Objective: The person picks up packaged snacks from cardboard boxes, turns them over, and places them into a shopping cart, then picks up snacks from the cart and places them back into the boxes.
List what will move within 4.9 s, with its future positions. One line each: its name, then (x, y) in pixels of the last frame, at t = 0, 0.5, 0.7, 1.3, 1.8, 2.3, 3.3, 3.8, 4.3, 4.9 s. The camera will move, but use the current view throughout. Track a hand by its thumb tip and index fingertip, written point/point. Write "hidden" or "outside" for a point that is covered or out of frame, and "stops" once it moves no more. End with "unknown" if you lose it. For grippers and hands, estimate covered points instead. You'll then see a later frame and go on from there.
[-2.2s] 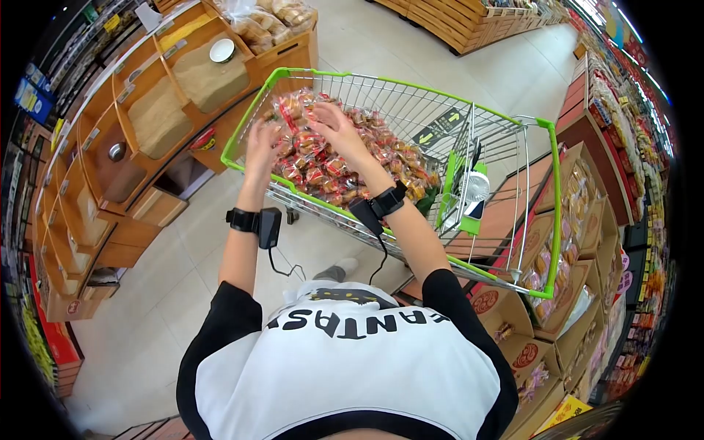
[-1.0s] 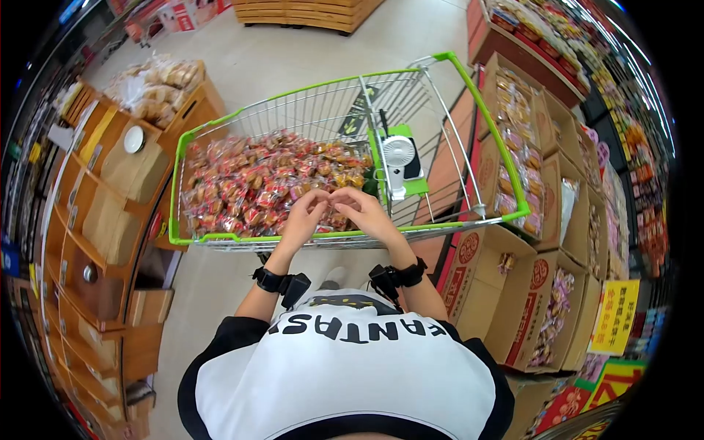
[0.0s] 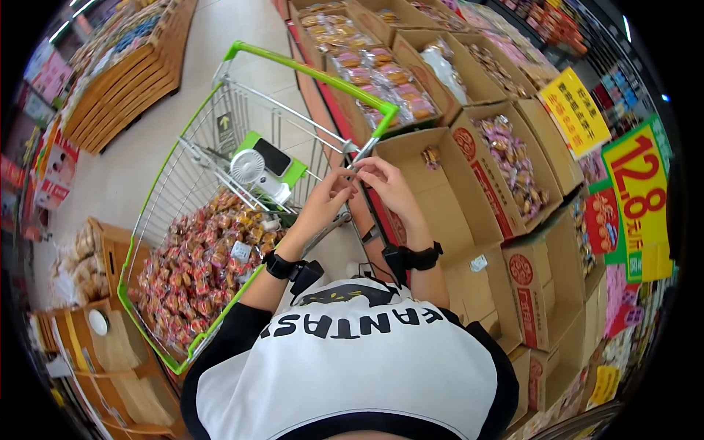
red-trimmed wrapped pastry: (433, 163) (433, 163) (433, 163) (433, 163) (449, 161) (449, 201) (452, 195) (452, 194) (452, 192) (448, 185)
left hand: (350, 188)/(354, 174) (415, 184)/(420, 173) (426, 180)/(430, 175) (428, 160)/(427, 154) (446, 169)/(450, 165) (441, 181)/(445, 181) (431, 173)/(437, 161) (434, 162)/(431, 155) (427, 174)/(425, 170) (430, 179)/(432, 177)
right hand: (363, 171)/(358, 163) (426, 170)/(421, 166) (440, 176)/(434, 174) unknown

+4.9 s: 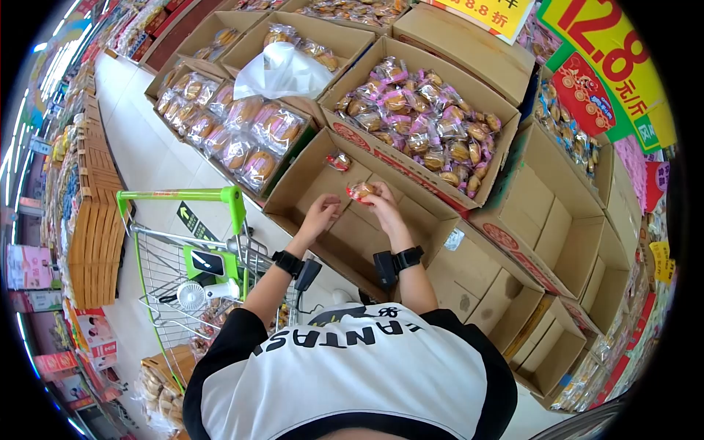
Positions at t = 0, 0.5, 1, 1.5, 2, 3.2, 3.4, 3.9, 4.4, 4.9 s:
red-trimmed wrapped pastry: (361, 192) (292, 224) (230, 298) (214, 370) (228, 408) hidden hidden hidden hidden hidden
left hand: (336, 202)/(339, 195) (277, 225)/(277, 216) (217, 301)/(217, 296) (206, 378)/(209, 376) (227, 418)/(231, 417) outside/(218, 439) (234, 416)/(226, 413) (230, 385)/(222, 377) (241, 347)/(241, 338) (252, 340)/(252, 332)
right hand: (365, 193)/(368, 180) (296, 226)/(296, 207) (240, 298)/(238, 289) (211, 366)/(211, 361) (218, 401)/(219, 399) (204, 425)/(192, 419) (216, 411)/(213, 409) (172, 434)/(168, 439) unknown

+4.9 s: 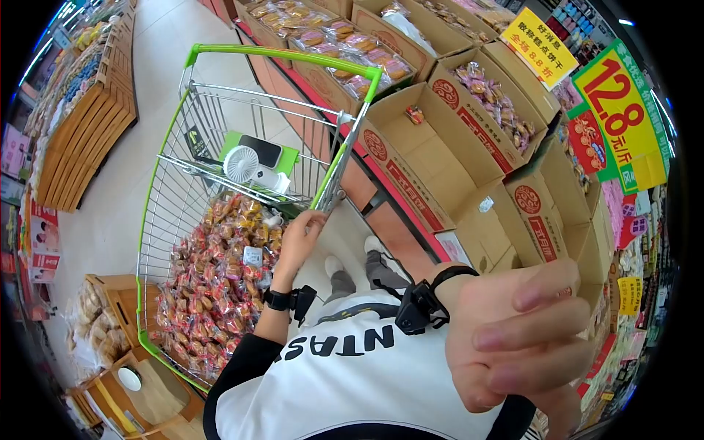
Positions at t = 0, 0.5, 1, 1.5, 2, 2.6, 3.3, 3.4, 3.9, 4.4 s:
left hand: (318, 224)/(323, 215) (322, 222)/(325, 215) (422, 211)/(420, 202) (469, 200)/(471, 196) (493, 222)/(498, 219) (304, 139)/(301, 148) (299, 133)/(296, 140) (313, 127)/(306, 135) (457, 231)/(464, 228) (424, 246)/(424, 244)
right hand: (484, 397)/outside (520, 327)/(536, 363) (554, 249)/(567, 241) (558, 200)/(562, 196) (550, 167)/(555, 162) (471, 131)/(470, 127) (490, 134)/(489, 127) (487, 132)/(484, 127) (458, 130)/(455, 121) (482, 134)/(482, 126)

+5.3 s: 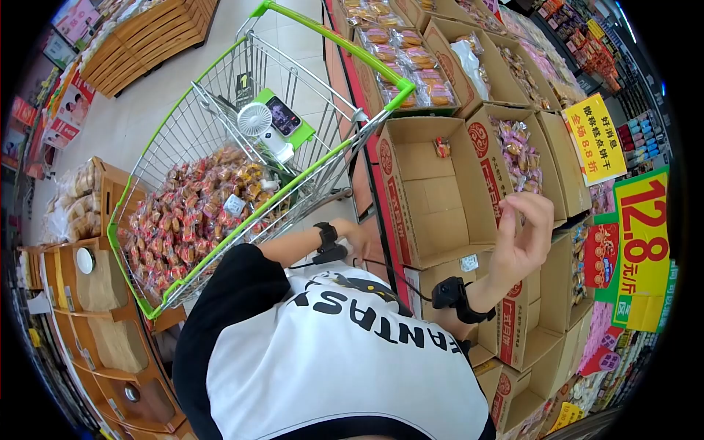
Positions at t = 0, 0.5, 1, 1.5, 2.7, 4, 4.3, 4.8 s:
left hand: (359, 258)/(362, 255) (380, 228)/(380, 226) (383, 235)/(386, 230) (383, 220)/(386, 217) (423, 229)/(417, 222) (526, 212)/(528, 207) (524, 215)/(522, 214) (519, 218)/(520, 214)
right hand: (506, 203)/(512, 196) (493, 196)/(497, 188) (445, 199)/(438, 186) (419, 221)/(420, 218) (516, 223)/(520, 211) (527, 223)/(531, 225) stops

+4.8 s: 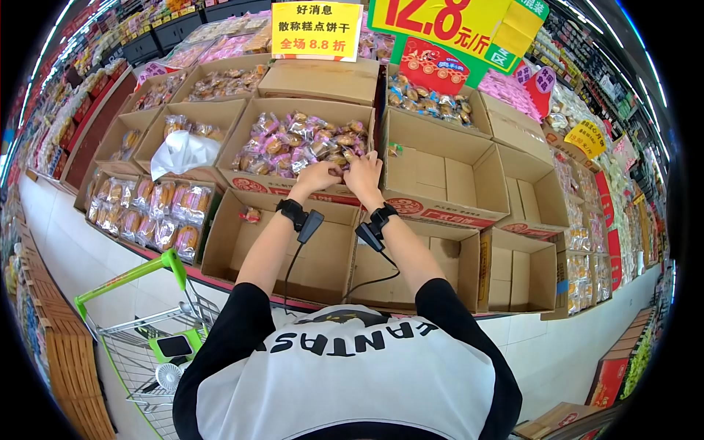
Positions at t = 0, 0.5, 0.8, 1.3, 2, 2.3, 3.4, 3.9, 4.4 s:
pink-striped wrapped pastry: hidden hidden hidden hidden hidden (330, 163) (327, 153) (325, 153) (306, 173)
left hand: (339, 177)/(338, 171) (338, 180)/(337, 173) (337, 179)/(335, 172) (331, 155)/(324, 149) (319, 143)/(315, 144) (326, 148)/(326, 151) (329, 149)/(318, 142) (334, 163)/(321, 139) (315, 193)/(304, 157)
right hand: (349, 169)/(355, 158) (349, 171)/(357, 166) (351, 170)/(357, 165) (352, 159)/(350, 151) (357, 158)/(355, 150) (348, 158)/(347, 154) (335, 163)/(344, 144) (337, 164)/(342, 150) (320, 189)/(324, 173)

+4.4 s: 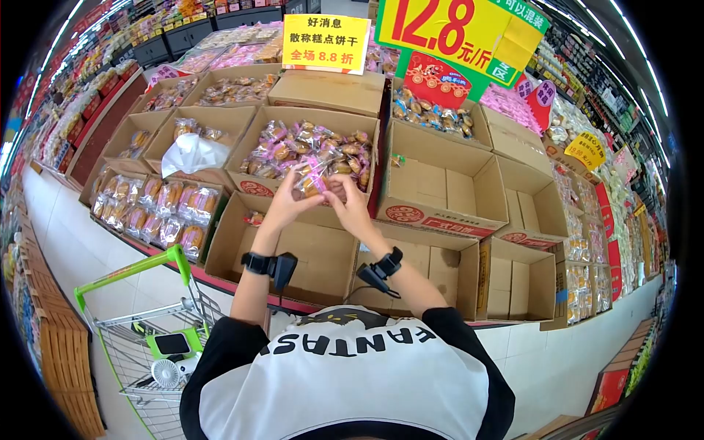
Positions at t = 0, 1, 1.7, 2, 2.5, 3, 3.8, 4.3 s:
pink-striped wrapped pastry: (313, 176) (203, 329) (235, 419) (242, 417) (225, 420) (218, 419) hidden hidden
left hand: (322, 194)/(312, 161) (216, 341)/(189, 321) (229, 423)/(235, 419) (232, 424)/(238, 422) (218, 427)/(223, 424) (208, 428)/(209, 426) (195, 413)/(193, 407) (241, 333)/(244, 325)
right hand: (326, 191)/(331, 177) (217, 327)/(210, 312) (229, 414)/(227, 406) (236, 411)/(234, 403) (224, 410)/(215, 406) (217, 409)/(206, 406) (223, 353)/(217, 356) (244, 312)/(237, 311)

